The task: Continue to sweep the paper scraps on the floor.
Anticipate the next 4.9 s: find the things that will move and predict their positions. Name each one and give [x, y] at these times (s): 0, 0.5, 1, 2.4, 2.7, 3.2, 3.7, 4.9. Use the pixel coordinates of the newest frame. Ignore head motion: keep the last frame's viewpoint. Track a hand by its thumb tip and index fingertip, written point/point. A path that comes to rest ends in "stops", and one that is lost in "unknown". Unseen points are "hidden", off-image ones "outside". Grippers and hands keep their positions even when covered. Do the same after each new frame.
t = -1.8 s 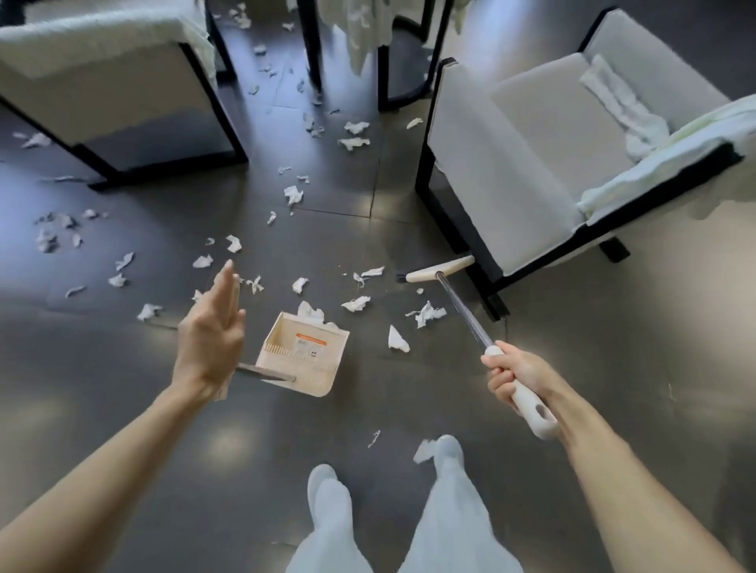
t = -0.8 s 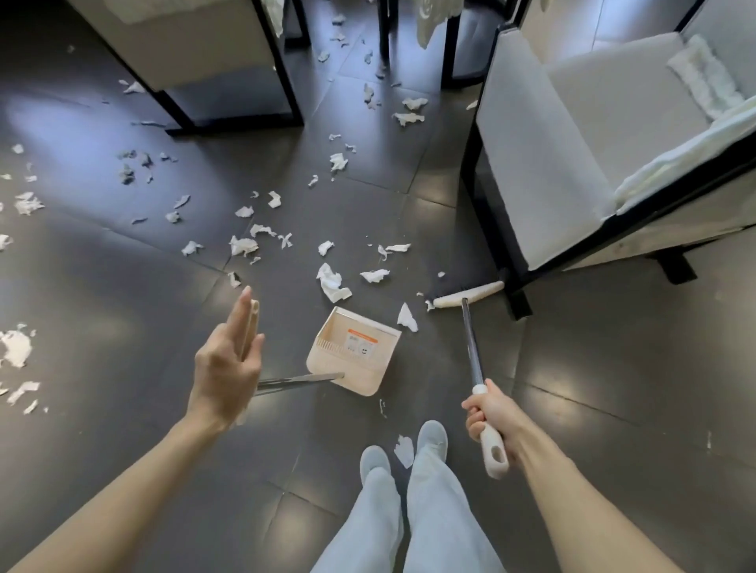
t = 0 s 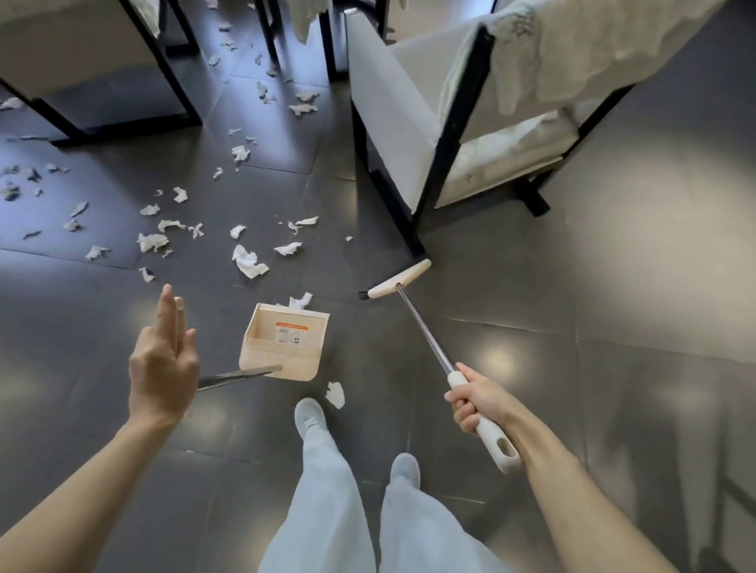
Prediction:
small broom with metal shaft and white grip: [435, 346] [448, 441] [363, 557] [333, 307] [338, 351] [328, 361] [338, 350] [357, 265]
beige long-handled dustpan: [282, 343] [273, 486] outside [245, 384] [246, 396] [238, 403] [226, 397] [265, 302]
ragged white paper scrap: [300, 301] [300, 301] [300, 301] [295, 312] [286, 347] hidden hidden hidden
triangular white paper scrap: [317, 273] [317, 273] [317, 273] [317, 273] [293, 356] hidden hidden hidden
flat white paper scrap: [335, 395] [335, 395] [284, 524] hidden hidden hidden hidden hidden
left hand: [191, 333]/[167, 288] [167, 501]/[150, 448] [175, 555]/[156, 508] [178, 402]/[141, 359] [177, 397]/[138, 365] [162, 389]/[129, 349] [154, 383]/[122, 343] [187, 252]/[162, 215]
right hand: [450, 398]/[456, 360] [465, 503]/[466, 452] outside/[382, 561] [361, 337]/[358, 332] [372, 384]/[367, 355] [373, 397]/[357, 367] [368, 392]/[365, 364] [368, 286]/[368, 292]

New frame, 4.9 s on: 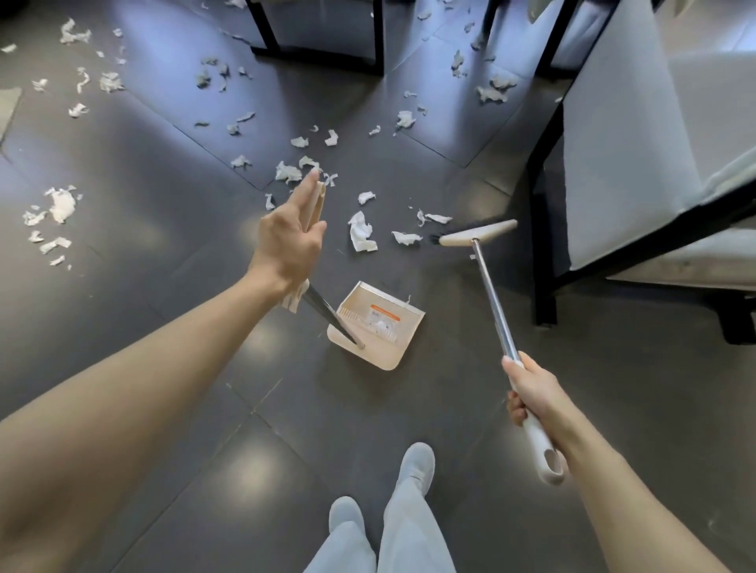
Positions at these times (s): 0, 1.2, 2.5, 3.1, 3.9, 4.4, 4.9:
small broom with metal shaft and white grip: [501, 325] [461, 300] [392, 252] [383, 285] [394, 139] [416, 139] [444, 122]
beige long-handled dustpan: [374, 326] [335, 296] [303, 228] [285, 235] [297, 162] [331, 127] [348, 82]
large white paper scrap: [361, 233] [361, 233] [361, 233] [361, 233] [361, 233] [337, 220] [372, 213]
left hand: [318, 225]/[312, 168] [272, 196]/[268, 141] [265, 140]/[278, 97] [253, 145]/[264, 100] [241, 96]/[234, 51] [278, 49]/[271, 8] [324, 9]/outside
right hand: [503, 360]/[498, 366] [471, 346]/[480, 324] [397, 292]/[410, 280] [387, 330]/[402, 309] [399, 163]/[400, 156] [446, 154]/[440, 153] [442, 143]/[455, 144]

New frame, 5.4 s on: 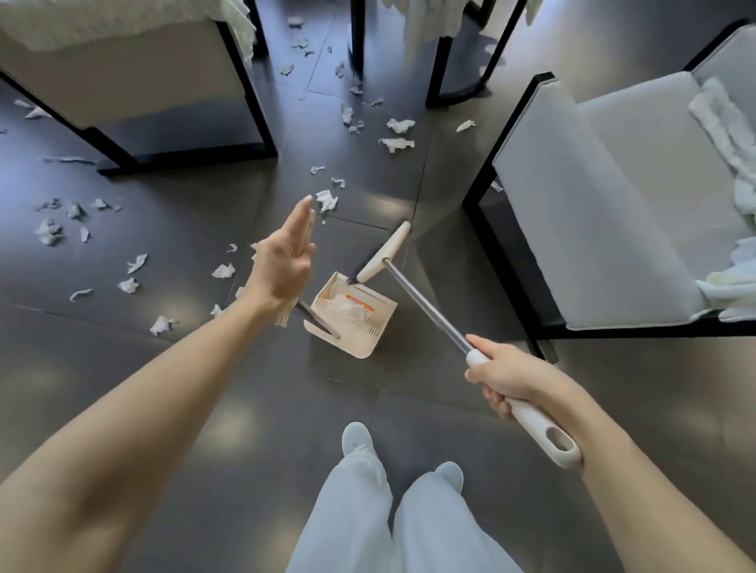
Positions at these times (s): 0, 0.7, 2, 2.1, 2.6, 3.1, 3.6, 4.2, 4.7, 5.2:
small broom with metal shaft and white grip: [439, 319] [449, 337] [429, 263] [413, 272] [473, 142] [515, 21] [526, 4] outside outside outside
beige long-handled dustpan: [348, 317] [352, 331] [339, 305] [336, 295] [396, 152] [433, 8] outside outside outside outside
left hand: [306, 253]/[307, 202] [303, 255]/[303, 206] [287, 245]/[278, 195] [292, 229]/[285, 179] [346, 88]/[343, 37] outside outside outside outside outside
right hand: [474, 375]/[461, 334] [482, 394]/[469, 353] [445, 313]/[444, 283] [425, 318]/[425, 298] [486, 177]/[484, 157] [510, 43]/[517, 41] [509, 16]/[523, 26] outside outside outside

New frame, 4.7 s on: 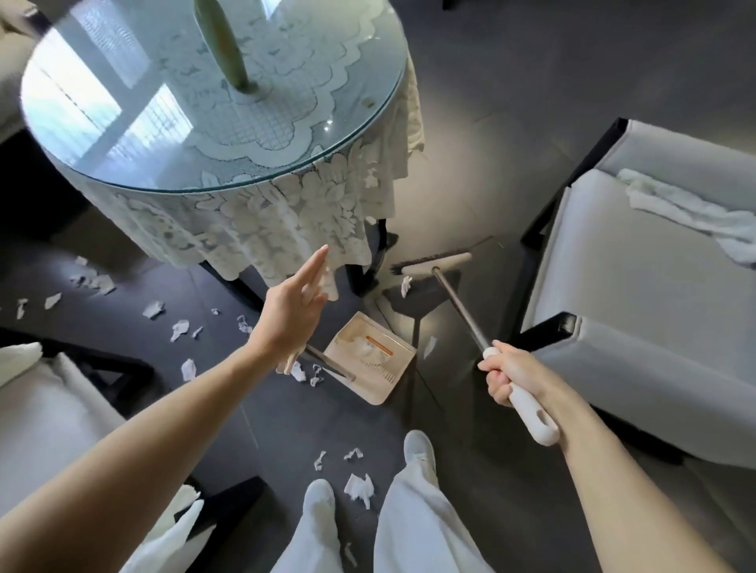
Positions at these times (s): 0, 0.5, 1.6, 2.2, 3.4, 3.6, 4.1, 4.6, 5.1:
small broom with metal shaft and white grip: [471, 325] [508, 316] [451, 361] [464, 433] [398, 417] [422, 426] [470, 393] [487, 511] [436, 506]
beige long-handled dustpan: [367, 358] [407, 332] [347, 401] [310, 546] [431, 570] outside outside outside outside
long crumpled white paper scrap: [369, 365] [369, 365] [369, 365] [369, 365] [343, 405] [358, 422] [367, 450] stops
crumpled white paper scrap: [354, 340] [354, 340] [354, 340] [354, 340] [319, 396] [331, 428] [334, 444] stops
narrow white paper scrap: [406, 285] [406, 285] [375, 356] [364, 460] hidden hidden hidden hidden hidden
left hand: [318, 293]/[322, 244] [355, 279]/[353, 232] [284, 369]/[272, 318] [228, 507]/[205, 455] outside outside outside outside outside
right hand: [479, 367]/[477, 346] [525, 324]/[533, 337] [499, 418]/[479, 371] [516, 511]/[501, 475] [462, 420]/[423, 406] [486, 420]/[440, 407] [520, 411]/[493, 397] [555, 535]/[503, 504] [491, 510]/[463, 494]

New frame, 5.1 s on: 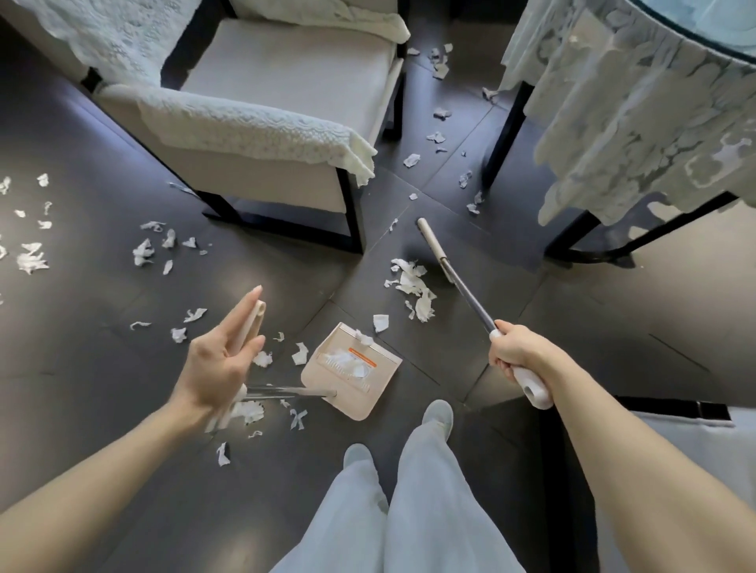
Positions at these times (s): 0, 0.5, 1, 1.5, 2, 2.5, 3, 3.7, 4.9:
small broom with metal shaft and white grip: [475, 305] [425, 344] [440, 401] [532, 433] [433, 445] [413, 464] outside outside [140, 540]
beige long-handled dustpan: [351, 372] [318, 382] [332, 383] [373, 410] [361, 488] outside outside outside outside
long crumpled white paper scrap: [423, 306] [407, 319] hidden hidden hidden hidden hidden hidden hidden
crumpled white paper scrap: [411, 282] [388, 301] hidden hidden hidden hidden hidden hidden hidden
small white paper scrap: [300, 353] [300, 353] [300, 353] [300, 353] [300, 353] [300, 353] [300, 353] [300, 353] [107, 510]
left hand: [263, 340]/[264, 287] [257, 350]/[251, 299] [279, 327]/[281, 275] [313, 348]/[325, 297] [268, 441]/[267, 385] outside/[119, 518] outside outside outside
right hand: [499, 347]/[489, 330] [455, 387]/[445, 356] [495, 482]/[472, 416] [546, 514]/[543, 459] [440, 516]/[438, 459] [441, 535]/[433, 468] outside outside outside

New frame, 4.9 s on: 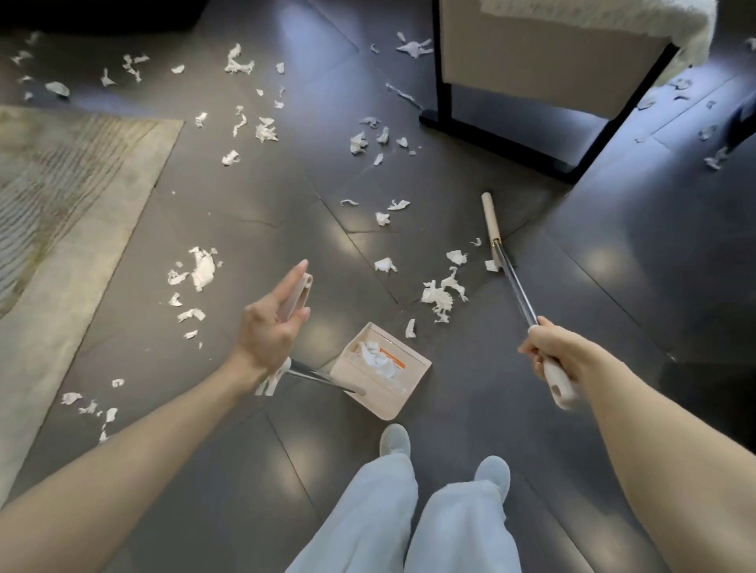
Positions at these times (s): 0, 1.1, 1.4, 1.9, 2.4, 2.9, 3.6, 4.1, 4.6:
small broom with metal shaft and white grip: [521, 295] [481, 353] [488, 358] [442, 380] [392, 281] [395, 242] [348, 333] [363, 260] [372, 157]
beige long-handled dustpan: [379, 371] [357, 350] [341, 363] [333, 364] [316, 315] [325, 243] [265, 310] [270, 267] [264, 150]
large crumpled white paper scrap: [437, 298] [357, 323] [345, 338] [335, 339] hidden hidden hidden hidden hidden
small white paper scrap: [385, 265] [385, 265] [385, 265] [385, 265] [385, 265] [324, 221] hidden hidden hidden
left hand: [305, 310]/[304, 259] [292, 297]/[290, 250] [293, 309]/[299, 263] [276, 305]/[279, 257] [233, 260]/[220, 217] [241, 225]/[238, 165] [231, 260]/[237, 209] [208, 216]/[211, 173] [203, 110]/[204, 68]
right hand: [531, 351]/[523, 332] [554, 441]/[518, 371] [538, 439]/[521, 377] [488, 457]/[476, 396] [427, 337]/[417, 298] [448, 286]/[422, 255] [360, 394]/[368, 352] [373, 312]/[390, 273] [372, 194]/[386, 177]

